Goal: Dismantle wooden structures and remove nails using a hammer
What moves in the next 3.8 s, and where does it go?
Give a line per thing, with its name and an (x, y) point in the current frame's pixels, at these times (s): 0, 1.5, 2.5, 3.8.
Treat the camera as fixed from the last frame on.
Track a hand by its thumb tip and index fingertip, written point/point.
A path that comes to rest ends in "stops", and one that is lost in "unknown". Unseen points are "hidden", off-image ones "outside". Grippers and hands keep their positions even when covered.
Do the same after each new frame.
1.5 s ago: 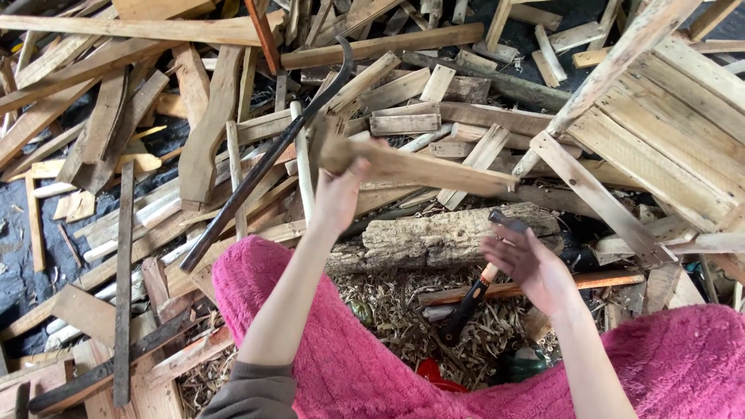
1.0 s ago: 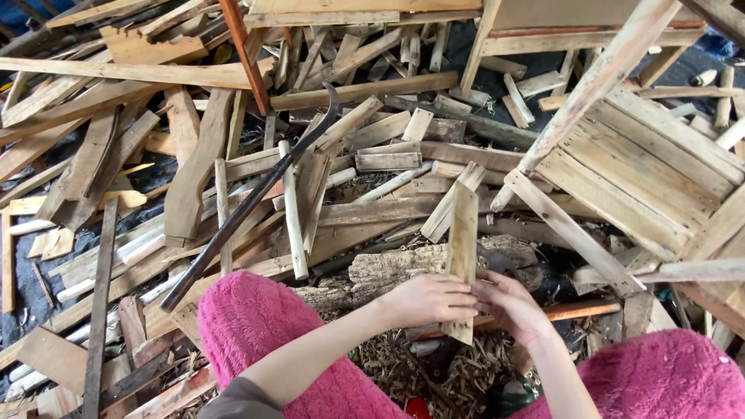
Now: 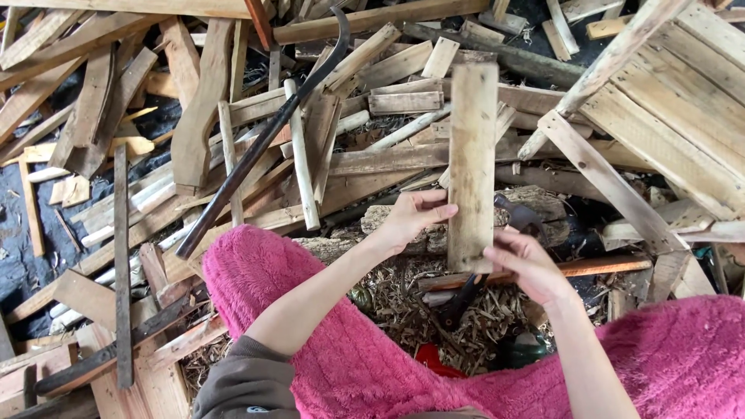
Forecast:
pale wooden plank: (473, 166) (424, 189) (402, 195) (419, 181)
claw hammer: (480, 277) (485, 268) (517, 227) (479, 265)
left hand: (461, 209)/(458, 192) (410, 186)/(412, 185) (397, 189)/(385, 199) (391, 158)/(392, 157)
right hand: (486, 249)/(480, 231) (513, 233)/(523, 197) (517, 215)/(506, 224) (476, 252)/(477, 245)

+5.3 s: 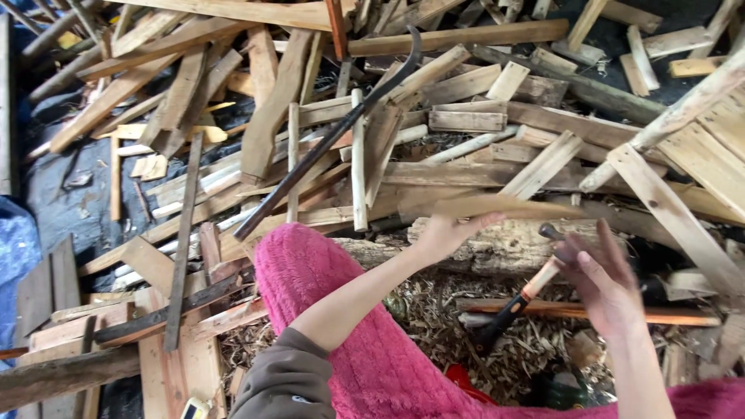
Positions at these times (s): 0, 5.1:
left hand: (495, 218)/(501, 208) (466, 240)/(489, 228)
right hand: (587, 261)/(595, 224) outside

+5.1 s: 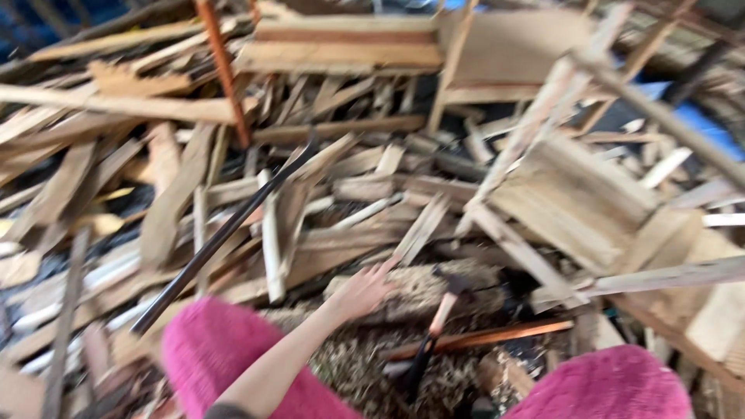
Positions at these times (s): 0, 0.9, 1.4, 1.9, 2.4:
frame of two white sticks with crosspiece: (270, 236) (261, 216) (252, 224) (244, 238) (244, 238)
left hand: (380, 297)/(396, 283) (285, 271)/(268, 249) (246, 284)/(227, 262) (301, 262)/(272, 245) (297, 249)/(293, 250)
right hand: (657, 271)/(726, 206) (418, 321)/(449, 294) (417, 325)/(438, 299) (422, 326)/(437, 304) (432, 322)/(443, 302)

